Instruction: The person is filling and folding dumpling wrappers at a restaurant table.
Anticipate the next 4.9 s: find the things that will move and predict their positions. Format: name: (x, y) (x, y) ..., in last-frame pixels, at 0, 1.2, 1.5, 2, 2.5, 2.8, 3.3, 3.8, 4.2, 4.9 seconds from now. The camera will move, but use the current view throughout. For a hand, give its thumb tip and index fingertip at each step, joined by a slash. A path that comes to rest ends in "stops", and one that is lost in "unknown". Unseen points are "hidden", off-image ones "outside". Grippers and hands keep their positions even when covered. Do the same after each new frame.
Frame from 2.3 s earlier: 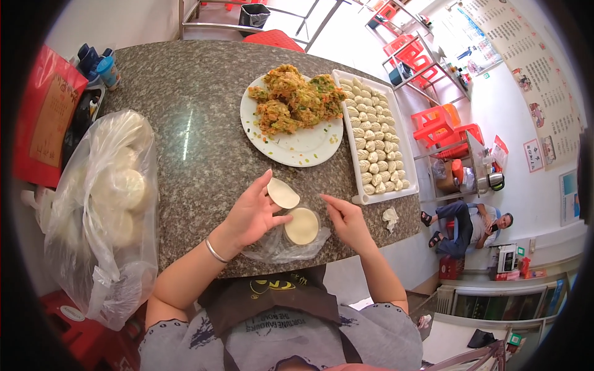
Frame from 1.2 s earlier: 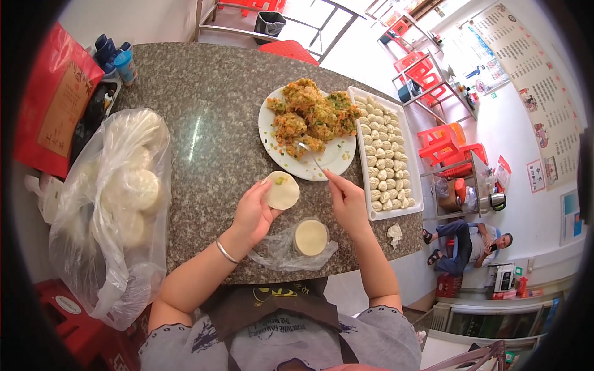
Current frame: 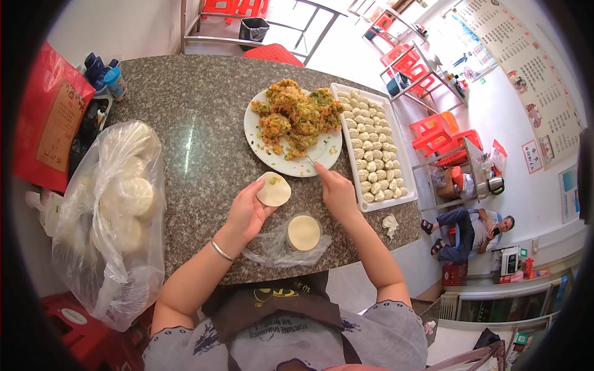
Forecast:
metal spoon: (308, 157) (283, 180) (280, 183) (302, 156) (299, 152) stops
round dumpling wrapper: (273, 189) (263, 175) (257, 176) (264, 171) (278, 184) (281, 188) (280, 184) (277, 189) (281, 191) (283, 190)
left hand: (262, 178)/(274, 177) (249, 165)/(265, 162) (243, 165)/(257, 162) (270, 179)/(265, 156) (283, 196)/(277, 169) (285, 199)/(285, 182) (281, 193)/(282, 184) (283, 193)/(270, 177) (287, 197)/(276, 178) (285, 198)/(278, 179)
right hand: (325, 178)/(319, 164) (308, 207)/(299, 192) (306, 209)/(298, 193) (321, 180)/(318, 167) (296, 187)/(294, 179) (298, 183)/(294, 178) (294, 187)/(294, 181) (293, 188)/(295, 184) (296, 191)/(299, 187) (299, 190)/(301, 187)

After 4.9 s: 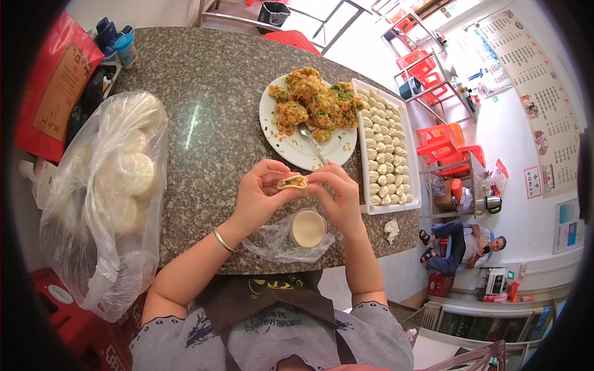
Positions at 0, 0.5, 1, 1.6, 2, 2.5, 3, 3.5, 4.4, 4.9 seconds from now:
round dumpling wrapper: (293, 183) (296, 187) (302, 186) (303, 185) (303, 192) (305, 194) (294, 188) (295, 190) (301, 186) (408, 191)
left hand: (295, 191)/(289, 170) (298, 193)/(291, 175) (296, 193)/(299, 186) (296, 192)/(297, 184) (294, 189)/(297, 184) (297, 192)/(300, 187) (287, 180)/(292, 179) (290, 183)/(297, 178) (291, 191)/(299, 175) (292, 218)/(299, 207)
right hand: (311, 185)/(313, 181) (309, 188)/(311, 183) (309, 186)/(312, 182) (309, 185)/(312, 181) (305, 187)/(307, 183) (306, 187)/(309, 185) (300, 179)/(304, 176) (300, 182)/(305, 180) (295, 201)/(300, 182) (413, 197)/(414, 186)

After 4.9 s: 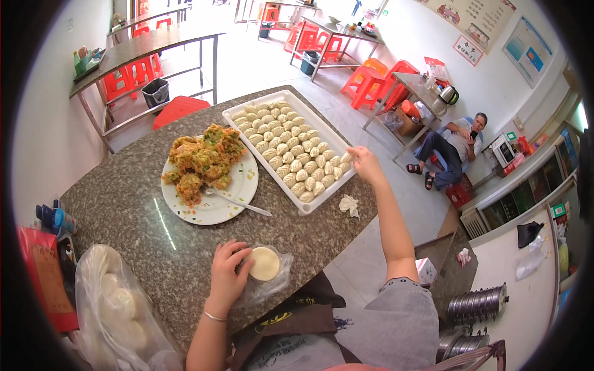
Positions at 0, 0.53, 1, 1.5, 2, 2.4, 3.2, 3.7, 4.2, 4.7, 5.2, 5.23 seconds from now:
metal spoon: (237, 201) (237, 201) (237, 201) (237, 201) (237, 201) (237, 201) (237, 201) (237, 197) (248, 188) (239, 206) (231, 222) (230, 223)
round dumpling wrapper: (264, 263) (264, 263) (264, 263) (264, 263) (264, 265) (263, 265) (263, 264) (221, 241) (223, 241) (213, 235) stops
left hand: (250, 262)/(248, 250) (252, 263)/(250, 252) (253, 264)/(251, 251) (253, 262)/(251, 250) (258, 262)/(253, 252) (259, 261)/(253, 252) (259, 261)/(255, 252) (218, 238)/(221, 230) (216, 236)/(223, 228) (198, 231)/(212, 219) (193, 231)/(206, 219) (193, 232)/(206, 219)
right hand: (354, 159)/(348, 149) (351, 158)/(344, 152) (354, 156)/(345, 153) (299, 212)/(292, 204) (271, 252)/(270, 249) (272, 257)/(266, 251) (272, 260)/(270, 257) (259, 223)/(255, 203) (265, 203)/(254, 192) (259, 214)/(247, 206) (262, 235)/(244, 226) (262, 236)/(244, 227)

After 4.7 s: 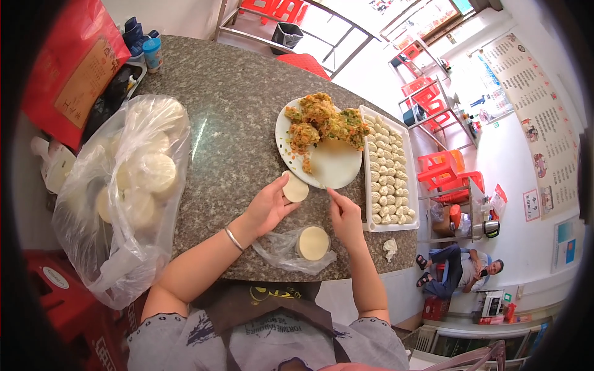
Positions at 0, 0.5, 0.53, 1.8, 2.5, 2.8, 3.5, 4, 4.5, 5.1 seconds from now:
metal spoon: (318, 182) (306, 189) (305, 189) (307, 197) (325, 179) (329, 166) stops
round dumpling wrapper: (294, 187) (291, 183) (291, 184) (294, 189) (294, 184) (300, 184) (309, 193) stops
left hand: (286, 174)/(299, 174) (280, 170)/(295, 170) (280, 171)/(295, 170) (285, 176)/(300, 177) (288, 177)/(298, 171) (303, 196)/(307, 170) (306, 205)/(309, 186) (307, 204)/(310, 190) (307, 203)/(309, 193) (312, 204)/(305, 180)
right hand: (333, 201)/(330, 188) (326, 219)/(321, 201) (325, 219)/(320, 202) (321, 226)/(318, 208) (337, 208)/(335, 193) (339, 188)/(340, 179) (327, 197)/(326, 188) (326, 195)/(324, 191) (321, 198)/(322, 193) (325, 201)/(326, 198)

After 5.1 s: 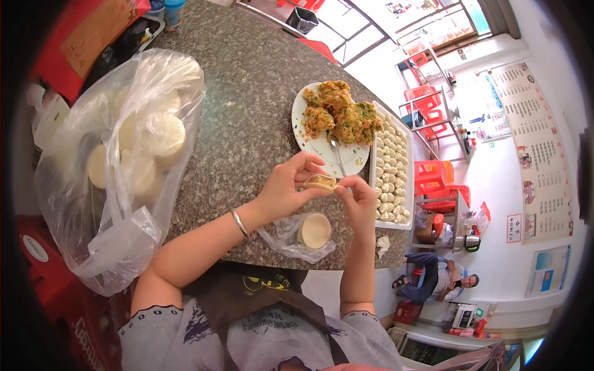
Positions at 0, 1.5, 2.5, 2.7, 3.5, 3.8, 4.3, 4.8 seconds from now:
round dumpling wrapper: (321, 183) (338, 198) (337, 194) (339, 195) (332, 193) (329, 188) (325, 192) (330, 193)
left hand: (324, 190)/(320, 165) (332, 203)/(337, 194) (329, 196)/(332, 191) (330, 197)/(335, 192) (327, 197)/(332, 191) (326, 188)/(326, 181) (323, 185)/(323, 181) (326, 190)/(332, 185)
right hand: (334, 189)/(335, 186) (344, 195)/(347, 195) (346, 191)/(348, 189) (345, 191)/(347, 191) (337, 192)/(340, 190) (338, 186)/(339, 186) (332, 187)/(334, 186) (338, 187)/(340, 188)

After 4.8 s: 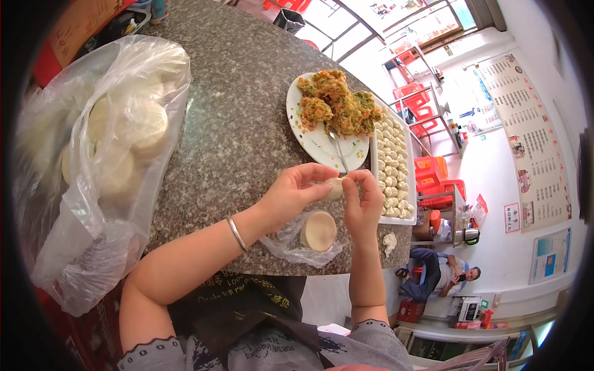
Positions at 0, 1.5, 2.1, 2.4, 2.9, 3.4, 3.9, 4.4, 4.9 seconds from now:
metal spoon: (339, 150) (339, 150) (339, 150) (341, 152) (341, 150) (347, 143) (353, 118) (335, 151) (319, 172)
round dumpling wrapper: (334, 188) (407, 200) hidden hidden hidden hidden hidden hidden hidden
round dumpling wrapper: (320, 230) (320, 230) (323, 231) (320, 194) (309, 180) (306, 177) (305, 173) (306, 168) (301, 158)
left hand: (331, 184)/(337, 179) (312, 220)/(315, 212) (320, 222)/(318, 217) (320, 186)/(314, 176) (308, 169)/(316, 169) (302, 163)/(311, 167) (302, 153)/(313, 160) (299, 141)/(312, 149) (292, 134)/(307, 140)
right hand: (342, 181)/(345, 182) (410, 202)/(409, 197) (387, 184)/(391, 175) (346, 176)/(349, 163) (351, 175)/(350, 165) (353, 171)/(354, 159) (361, 148)/(361, 137) (345, 175)/(343, 165) (335, 202)/(333, 187)

